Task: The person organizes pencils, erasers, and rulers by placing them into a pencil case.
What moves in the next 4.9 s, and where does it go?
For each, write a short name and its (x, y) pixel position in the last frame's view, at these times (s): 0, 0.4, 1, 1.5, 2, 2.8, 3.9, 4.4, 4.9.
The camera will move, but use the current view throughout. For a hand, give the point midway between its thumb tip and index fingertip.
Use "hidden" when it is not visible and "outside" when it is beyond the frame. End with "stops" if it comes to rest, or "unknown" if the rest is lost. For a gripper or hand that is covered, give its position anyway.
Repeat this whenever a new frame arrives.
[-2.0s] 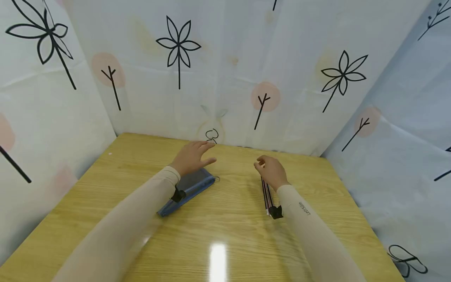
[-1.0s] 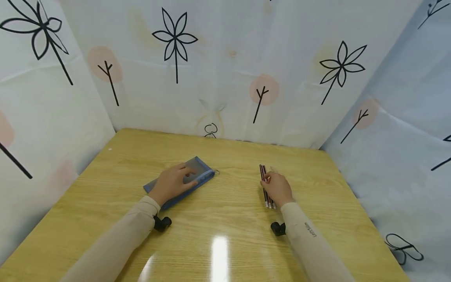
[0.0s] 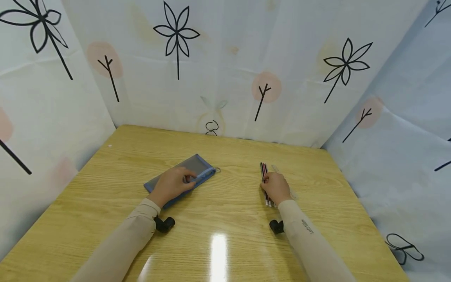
blue mesh pencil case: (181, 180) (180, 180) (180, 181) (181, 183) (183, 183) (191, 183) (198, 184) stops
black pencil: (264, 184) (262, 183) (261, 183) (259, 183) (254, 182) (247, 183) (232, 187) (228, 188) (222, 188)
left hand: (194, 182) (194, 182) (195, 182) (195, 179) (195, 177) (199, 174) (203, 172) stops
right hand: (261, 183) (260, 183) (259, 183) (257, 181) (253, 177) (246, 178) (230, 183) (226, 186) (220, 187)

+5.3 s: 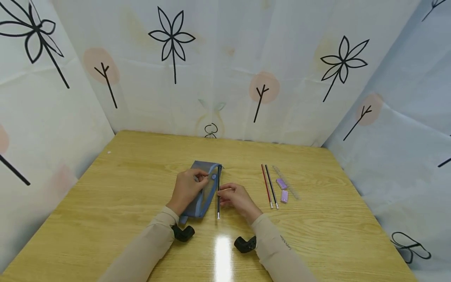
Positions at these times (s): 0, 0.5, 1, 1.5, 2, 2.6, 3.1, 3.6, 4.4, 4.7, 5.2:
right hand: (217, 191) (213, 189) (209, 186) (208, 188) (207, 188) (260, 174) (264, 181) (264, 182) (262, 182) stops

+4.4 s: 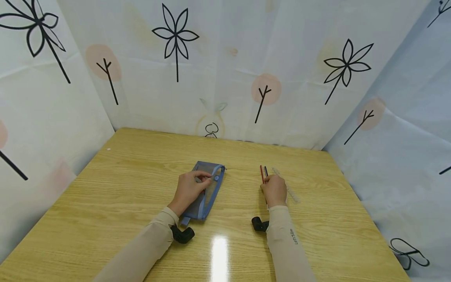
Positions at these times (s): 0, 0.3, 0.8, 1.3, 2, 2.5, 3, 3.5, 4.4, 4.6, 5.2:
red pencil: (264, 187) (264, 186) (263, 185) (261, 185) (253, 183) (245, 182) (241, 183) (236, 185) (226, 189) (224, 189) (222, 191)
right hand: (262, 183) (262, 182) (261, 180) (259, 179) (251, 177) (245, 177) (240, 178) (236, 180) (225, 184) (223, 184) (221, 186)

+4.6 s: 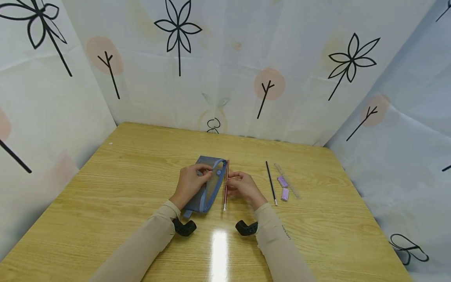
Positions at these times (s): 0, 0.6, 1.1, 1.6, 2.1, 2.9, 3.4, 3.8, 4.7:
red pencil: (226, 185) (224, 187) (220, 186) (213, 185) hidden hidden hidden hidden hidden
right hand: (225, 180) (223, 182) (219, 180) (214, 181) (211, 181) (226, 171) (283, 162) (283, 176) (285, 176)

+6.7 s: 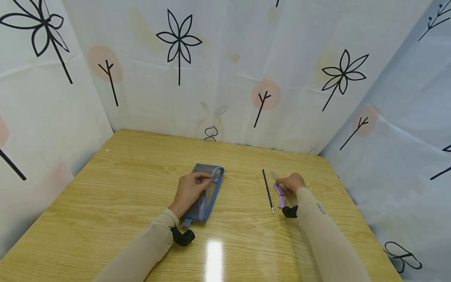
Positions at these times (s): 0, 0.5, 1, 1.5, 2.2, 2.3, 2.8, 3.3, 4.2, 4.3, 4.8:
clear plastic ruler: (283, 187) (285, 185) (273, 178) (252, 185) (232, 191) (229, 192) (215, 190) hidden hidden hidden hidden
right hand: (280, 185) (285, 181) (270, 179) (248, 183) (231, 188) (228, 189) (218, 186) (212, 184) (211, 186) (211, 185) (226, 180)

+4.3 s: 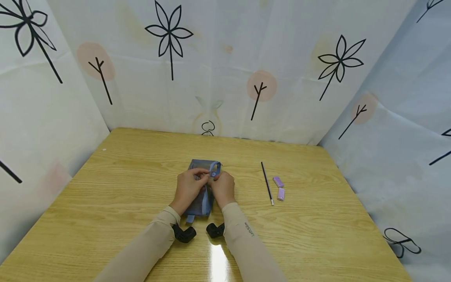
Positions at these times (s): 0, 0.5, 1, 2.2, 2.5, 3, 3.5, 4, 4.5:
dark blue pencil: (267, 183) (267, 183) (267, 183) (268, 183) (267, 183) (263, 183) (255, 184) (250, 183) (248, 186)
right hand: (209, 181) (223, 175) (270, 173) (267, 184) (267, 183) (262, 182) (255, 181) (249, 181) (246, 183)

